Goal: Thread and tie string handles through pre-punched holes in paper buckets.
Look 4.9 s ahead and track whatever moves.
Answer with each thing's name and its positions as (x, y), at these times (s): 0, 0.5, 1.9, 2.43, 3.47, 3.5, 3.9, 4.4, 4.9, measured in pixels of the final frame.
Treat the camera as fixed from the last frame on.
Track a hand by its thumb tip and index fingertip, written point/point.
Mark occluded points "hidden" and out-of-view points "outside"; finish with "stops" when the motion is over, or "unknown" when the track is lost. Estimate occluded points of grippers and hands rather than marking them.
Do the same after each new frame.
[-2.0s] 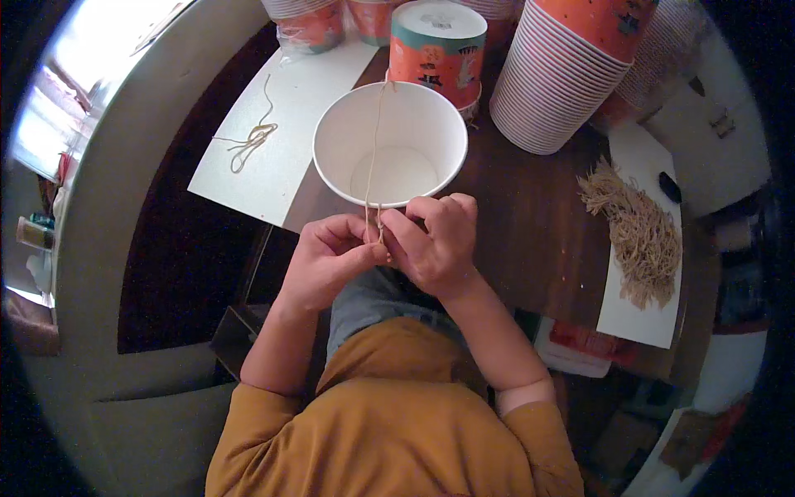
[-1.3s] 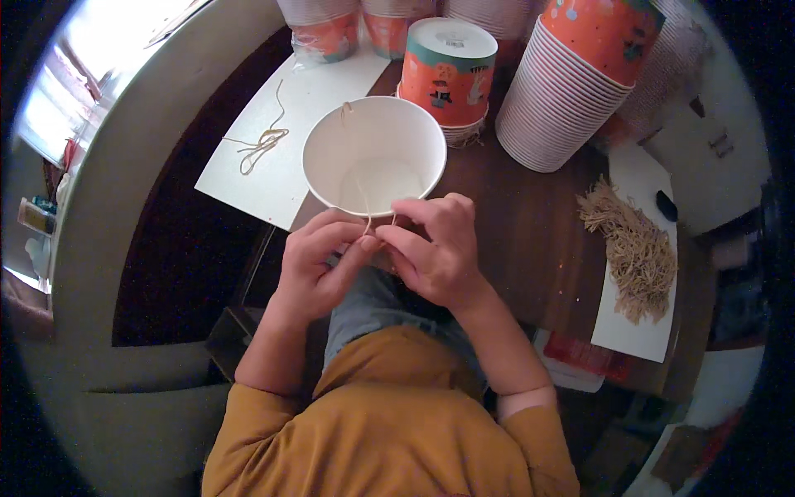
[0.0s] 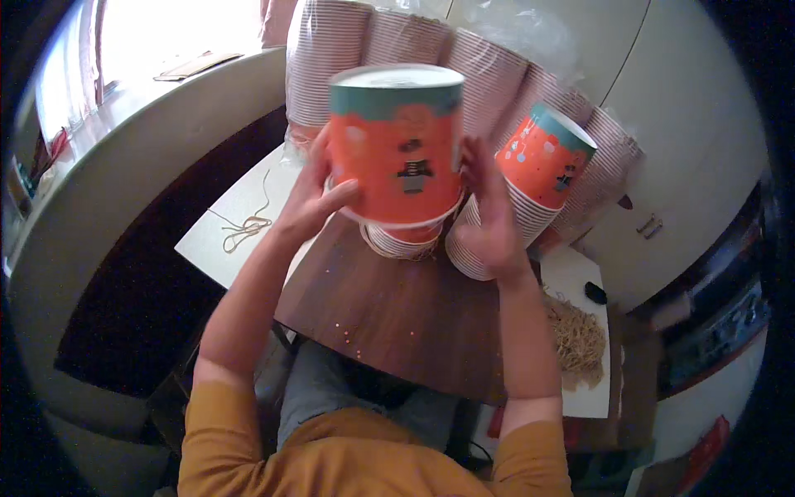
orange Halloween paper bucket: (396, 147) (425, 192) (417, 188) stops
orange Halloween paper bucket: (544, 155) (544, 155) (522, 241) (443, 309) stops
twine string handle: hidden hidden hidden hidden hidden hidden (628, 185) (446, 292) (447, 300)
left hand: (359, 184)/(338, 122) (413, 230)/(400, 177) (443, 358)/(454, 317) (403, 352)/(417, 341) (395, 337)/(411, 319) (394, 336)/(411, 317) (395, 317)/(408, 297) (414, 325)/(428, 288) (430, 306)/(427, 304)
right hand: (457, 221)/(477, 141) (428, 229)/(457, 198) (565, 312)/(557, 295) (545, 334)/(545, 332) (541, 296)/(543, 290) (543, 291)/(544, 286) (633, 195)/(630, 198) (463, 290)/(466, 294) (446, 317)/(438, 288)

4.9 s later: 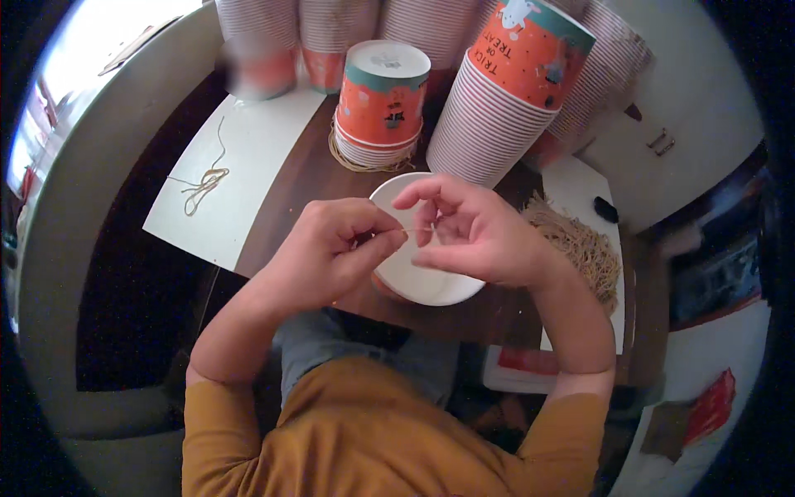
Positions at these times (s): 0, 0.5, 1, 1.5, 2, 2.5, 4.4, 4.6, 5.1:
orange Halloween paper bucket: (426, 246) (426, 246) (422, 243) (416, 261) (431, 270) (431, 274) (434, 211) (428, 209) (425, 199)
twine string handle: (417, 230) (417, 228) (479, 310) (441, 349) (397, 324) (395, 327) (415, 253) (428, 268) (429, 270)
left hand: (395, 241)/(393, 237) (399, 240)/(409, 228) (358, 294)/(370, 251) (339, 306)/(352, 286) (359, 334)/(377, 317) (358, 338)/(377, 323) (392, 266)/(395, 263) (399, 267)/(409, 262) (402, 268)/(416, 247)
right hand: (417, 254)/(402, 216) (431, 227)/(433, 219) (491, 304)/(491, 297) (457, 348)/(455, 343) (406, 326)/(408, 322) (405, 327)/(405, 322) (451, 260)/(449, 235) (444, 270)/(463, 267) (432, 282)/(425, 285)

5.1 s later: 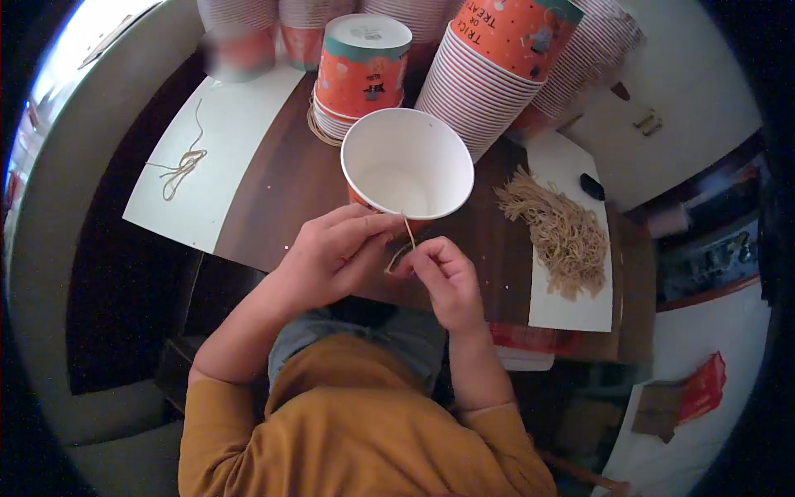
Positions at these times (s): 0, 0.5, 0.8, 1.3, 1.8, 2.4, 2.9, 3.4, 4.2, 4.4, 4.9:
orange Halloween paper bucket: (406, 168) (405, 174) (407, 180) (401, 182) (401, 180) (401, 174) (394, 164) (396, 163) (353, 156) (330, 153) (303, 150)
twine string handle: (411, 242) (395, 248) (397, 258) (387, 277) (389, 269) (384, 272) (371, 267) (374, 223) (319, 218) stops
left hand: (383, 240)/(397, 218) (375, 249)/(383, 214) (380, 257)/(397, 226) (376, 250)/(393, 218) (380, 269)/(401, 245) (385, 253)/(407, 228) (371, 252)/(396, 228) (366, 255)/(388, 228) (315, 219)/(313, 212) (316, 219)/(315, 214) (313, 227)/(299, 221)
right hand: (415, 256)/(408, 259) (395, 281)/(399, 278) (373, 300)/(376, 294) (400, 273)/(403, 248) (408, 266)/(408, 256) (404, 267)/(411, 260) (386, 265)/(385, 251) (367, 272)/(359, 281) (346, 224)/(346, 214) (334, 218)/(326, 210) (331, 213)/(314, 211)

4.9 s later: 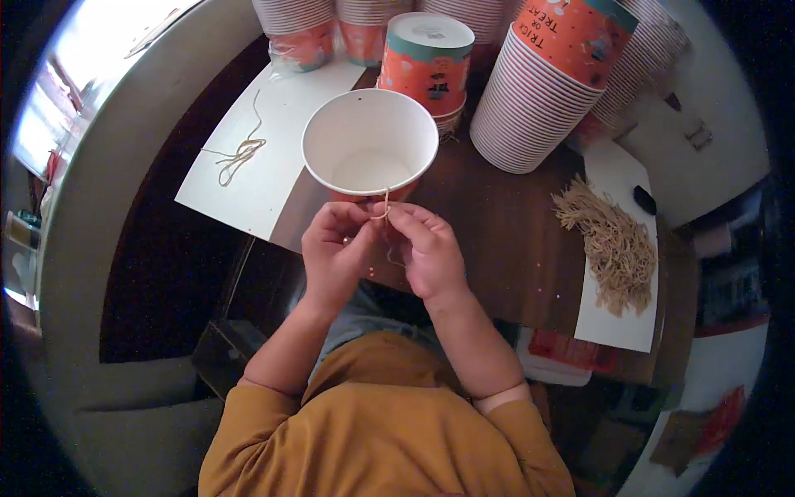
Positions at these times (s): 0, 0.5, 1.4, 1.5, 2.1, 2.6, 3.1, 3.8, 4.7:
twine string handle: (385, 216) (394, 220) (398, 220) (402, 223) (391, 213) (375, 225) (379, 220) stops
left hand: (376, 222)/(363, 215) (393, 230)/(378, 200) (394, 216)/(398, 214) (391, 213)/(397, 216) (389, 214)/(396, 218) (369, 226)/(374, 228) (369, 229)/(364, 215) (381, 228)/(376, 214) (374, 232)/(369, 224)
right hand: (395, 209)/(378, 206) (404, 211)/(392, 208) (414, 221)/(411, 212) (414, 225)/(411, 215) (399, 219)/(396, 208) (382, 218)/(369, 215) (397, 208)/(388, 210) (398, 211)/(389, 210) (404, 206)/(394, 205)

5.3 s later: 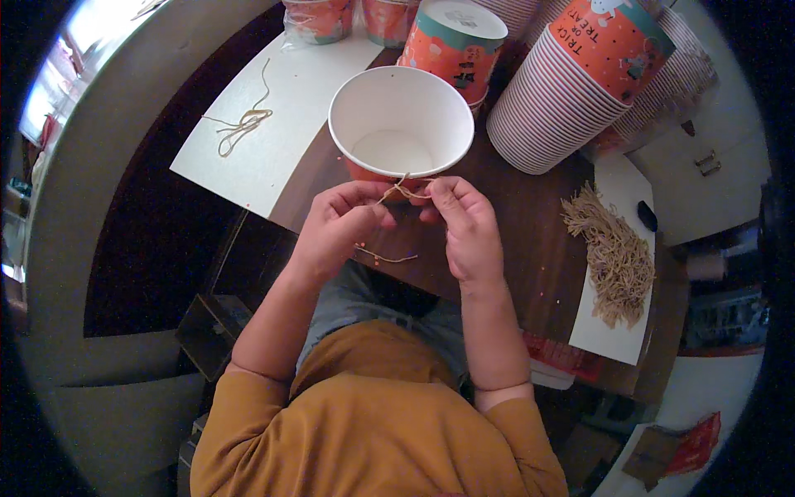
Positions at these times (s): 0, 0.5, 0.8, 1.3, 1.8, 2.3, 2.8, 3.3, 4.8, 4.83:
orange Halloween paper bucket: (400, 130) (400, 131) (397, 131) (397, 132) (399, 152) (402, 149) (439, 133) (488, 170) stops
twine string handle: (396, 190) (397, 190) (394, 186) (404, 213) (393, 235) (392, 258) (389, 241) (435, 211) (535, 197) (533, 198)
left hand: (378, 204)/(389, 193) (385, 186)/(389, 199) (374, 185)/(379, 194) (391, 224)/(386, 226) (388, 254)/(380, 255) (371, 296)/(363, 304) (359, 285)/(352, 293) (323, 215)/(319, 221) (438, 120)/(446, 112) (440, 126)/(451, 117)
right hand: (439, 179)/(422, 185) (437, 175)/(421, 181) (449, 167)/(431, 178) (410, 226)/(413, 201) (393, 241)/(398, 228) (402, 221)/(401, 207) (422, 204)/(421, 196) (556, 218)/(550, 195) (484, 137)/(486, 140) (483, 139)/(485, 141)

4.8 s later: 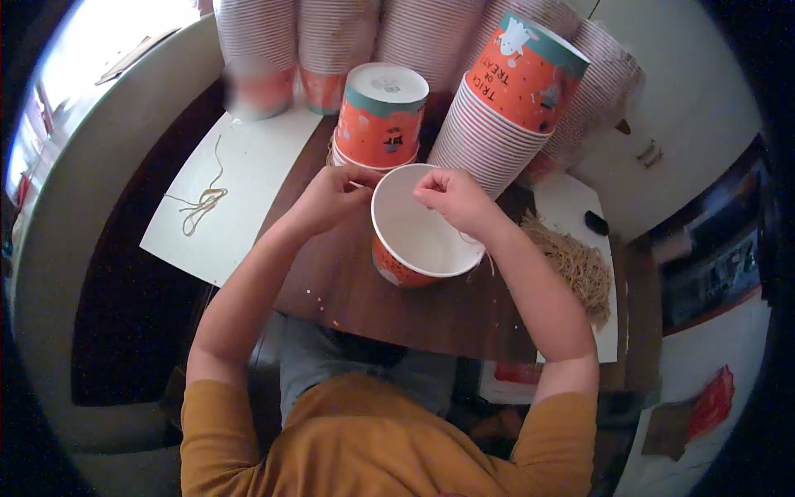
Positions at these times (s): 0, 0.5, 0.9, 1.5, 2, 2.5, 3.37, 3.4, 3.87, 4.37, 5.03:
orange Halloween paper bucket: (426, 224) (422, 226) (424, 228) (432, 247) (447, 279) (440, 277) (458, 287) (459, 288) (465, 281) (434, 242) (368, 213)
twine string handle: (470, 240) (475, 266) (391, 192) (382, 211) (390, 264) (417, 279) (424, 281) (426, 283) (462, 281) (406, 292) (366, 270)
left hand: (374, 191)/(384, 180) (373, 192)/(384, 179) (378, 193)/(385, 183) (374, 219)/(379, 215) (383, 277)/(374, 274) (367, 266)/(378, 273) (389, 284)/(397, 293) (391, 285)/(399, 294) (403, 312)/(404, 302) (389, 295)/(385, 289) (365, 281)/(361, 278)
right hand: (415, 195)/(417, 197) (398, 188)/(405, 192) (396, 191)/(404, 193) (388, 218)/(392, 221) (395, 269)/(396, 273) (436, 283)/(437, 278) (428, 317)/(426, 296) (424, 320)/(421, 297) (423, 327)/(435, 322) (411, 310)/(416, 304) (383, 280)/(371, 273)

